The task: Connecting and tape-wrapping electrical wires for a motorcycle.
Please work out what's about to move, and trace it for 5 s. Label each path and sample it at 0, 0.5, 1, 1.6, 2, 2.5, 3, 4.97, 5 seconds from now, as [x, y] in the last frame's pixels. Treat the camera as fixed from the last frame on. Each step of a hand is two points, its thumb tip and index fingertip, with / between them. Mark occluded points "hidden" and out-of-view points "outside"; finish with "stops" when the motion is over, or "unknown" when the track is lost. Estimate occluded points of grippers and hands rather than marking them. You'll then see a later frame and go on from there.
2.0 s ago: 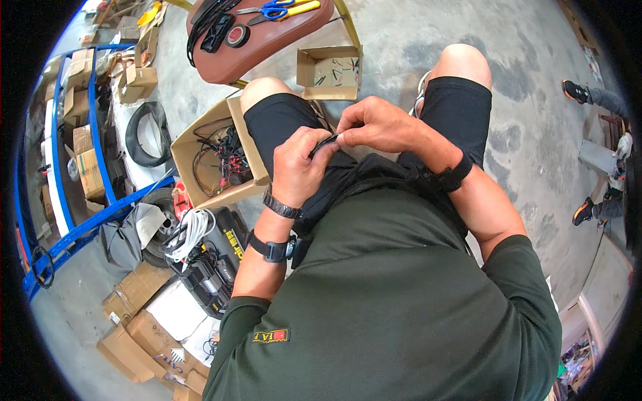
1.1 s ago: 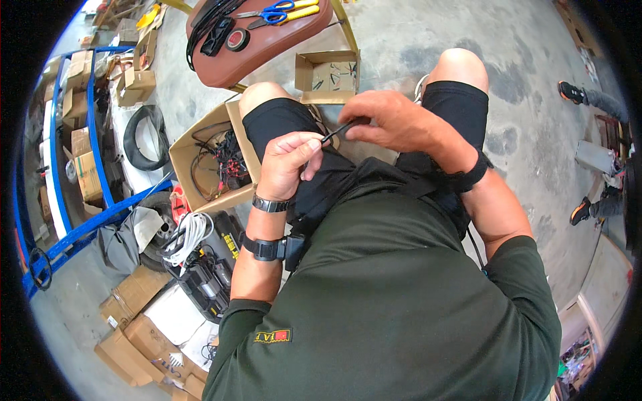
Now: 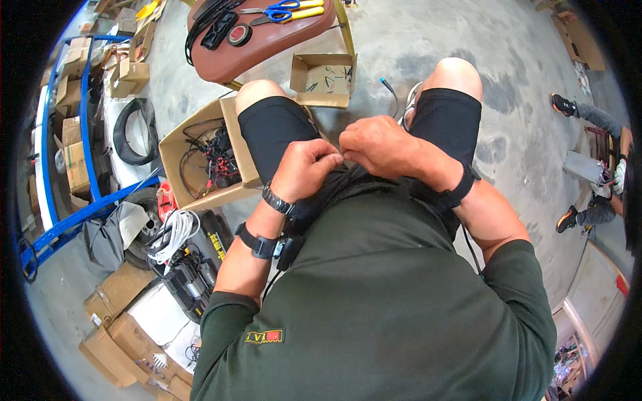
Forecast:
thin black cable with small blue connector: [342, 156] [348, 156] [347, 142] [359, 120] [403, 109] [401, 125] [393, 133] [383, 139] [383, 139]
left hand: [339, 158]/[337, 157] [340, 162]/[336, 160] [304, 166]/[304, 166] [294, 156]/[295, 154] [393, 122]/[398, 126] [392, 133]/[391, 131] [384, 142]/[382, 145] [369, 145]/[366, 148] [369, 145]/[366, 148]
right hand: [352, 155]/[354, 150] [359, 158]/[365, 152] [400, 129]/[404, 129] [436, 97]/[437, 96] [444, 100]/[437, 89] [413, 134]/[420, 124] [408, 138]/[415, 131] [384, 149]/[382, 136] [384, 150]/[382, 136]

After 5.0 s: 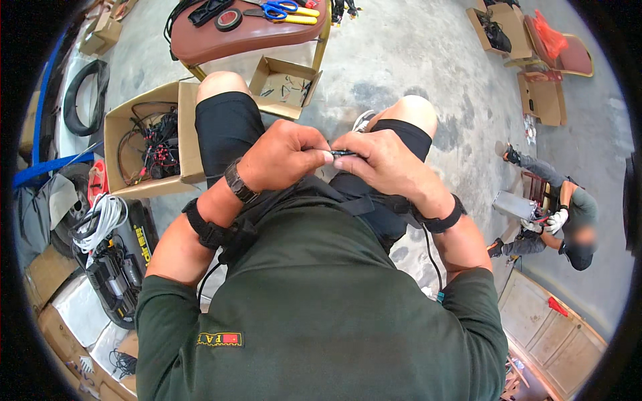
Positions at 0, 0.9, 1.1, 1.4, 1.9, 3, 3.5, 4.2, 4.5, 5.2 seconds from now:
thin black cable with small blue connector: [341, 153] [317, 99] [314, 87] [331, 67] [320, 50] [324, 72] [323, 78] [371, 37] [345, 134] [392, 96]
left hand: [327, 157]/[323, 160] [200, 155]/[198, 164] [172, 166]/[170, 173] [142, 173]/[143, 174] [114, 108]/[115, 111] [157, 85]/[155, 91] [169, 107]/[169, 111] [260, 57]/[265, 55] [331, 140]/[336, 136] [315, 152]/[313, 147]
right hand: [341, 164]/[341, 151] [443, 81]/[437, 85] [447, 62]/[441, 66] [459, 52]/[454, 51] [446, 79]/[444, 75] [436, 106]/[435, 102] [424, 121]/[423, 121] [394, 90]/[387, 80] [346, 124]/[327, 124] [354, 128]/[348, 126]

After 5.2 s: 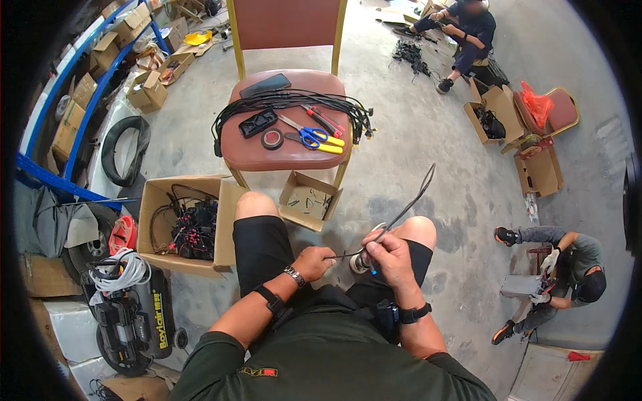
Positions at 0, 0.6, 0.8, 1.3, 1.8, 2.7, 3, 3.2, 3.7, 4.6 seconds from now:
thin black cable with small blue connector: [399, 216] [346, 231] [337, 232] [341, 222] [341, 225] [342, 231] [345, 234] [362, 256] [402, 168] [282, 147]
left hand: [335, 262]/[332, 257] [331, 263]/[328, 253] [330, 263]/[327, 256] [382, 259]/[343, 98] [305, 304]/[179, 56] [336, 279]/[337, 255] [340, 273]/[342, 262] [341, 276]/[339, 273] [302, 199]/[300, 197] [170, 179]/[171, 180]
right hand: [369, 246]/[364, 244] [337, 257]/[334, 255] [340, 256]/[337, 253] [343, 251]/[340, 250] [344, 259]/[341, 254] [340, 259]/[337, 257] [348, 260]/[341, 258] [400, 244]/[393, 240] [514, 149]/[505, 144] [453, 144]/[449, 145]

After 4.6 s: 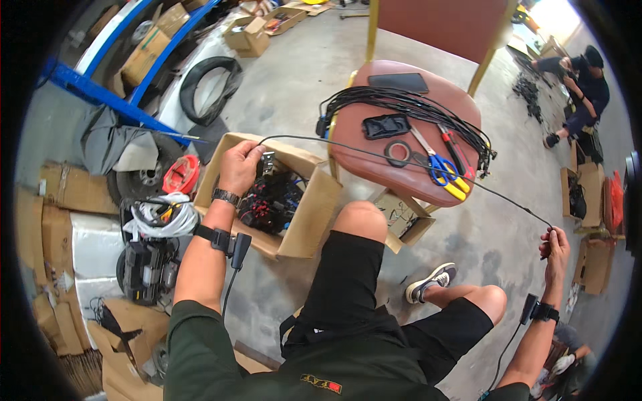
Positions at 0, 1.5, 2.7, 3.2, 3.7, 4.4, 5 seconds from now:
thin black cable with small blue connector: [401, 160] [178, 217] [243, 257] stops
left hand: [260, 149]/[260, 149] [156, 194]/[163, 192] [217, 290]/[219, 289] [255, 228]/[256, 221] [418, 219]/[410, 210] [397, 214]/[389, 206] [404, 209]/[395, 203]
right hand: [555, 230]/[551, 228] [291, 340]/[268, 321] [429, 292]/[425, 290] [484, 249]/[480, 254] [499, 245]/[495, 248] [474, 233]/[473, 242] [479, 236]/[477, 243]

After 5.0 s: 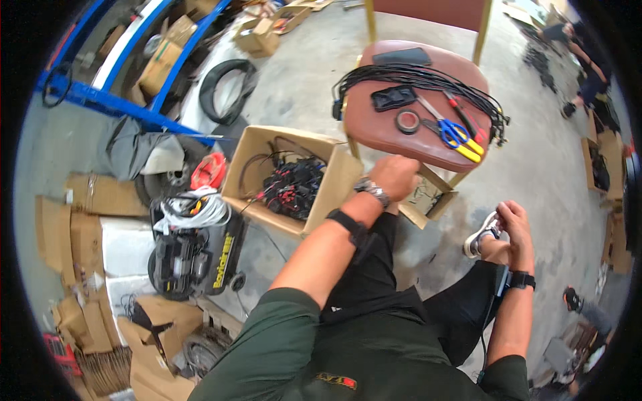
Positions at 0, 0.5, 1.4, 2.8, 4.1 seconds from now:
thick black cable with blue switch block: hidden hidden hidden [282, 150] [273, 165]
left hand: [419, 179]/[410, 175] [429, 186]/[419, 181] [429, 185]/[420, 181] [273, 200]/[269, 193] [271, 180]/[269, 179]

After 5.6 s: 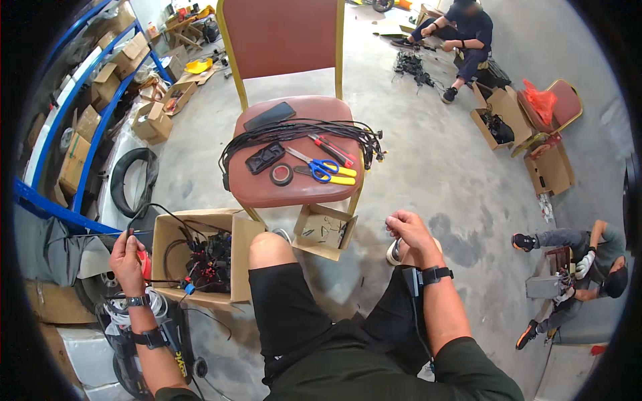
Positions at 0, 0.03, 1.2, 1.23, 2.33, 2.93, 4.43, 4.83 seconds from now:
thick black cable with blue switch block: [152, 205] [152, 205] [140, 179] [138, 177] [207, 106] [311, 174] [363, 163] [377, 159]
left hand: [130, 238]/[130, 230] [130, 238]/[131, 230] [107, 236]/[106, 221] [104, 237]/[103, 222] [104, 181]/[119, 162] [344, 223]/[347, 211] [348, 272]/[351, 276] [355, 276]/[357, 283]
right hand: [387, 220]/[386, 225] [387, 220]/[386, 225] [386, 219]/[386, 224] [385, 219]/[385, 224] [350, 213]/[342, 214] [350, 249]/[342, 242] [364, 244]/[358, 243] [369, 240]/[353, 238]

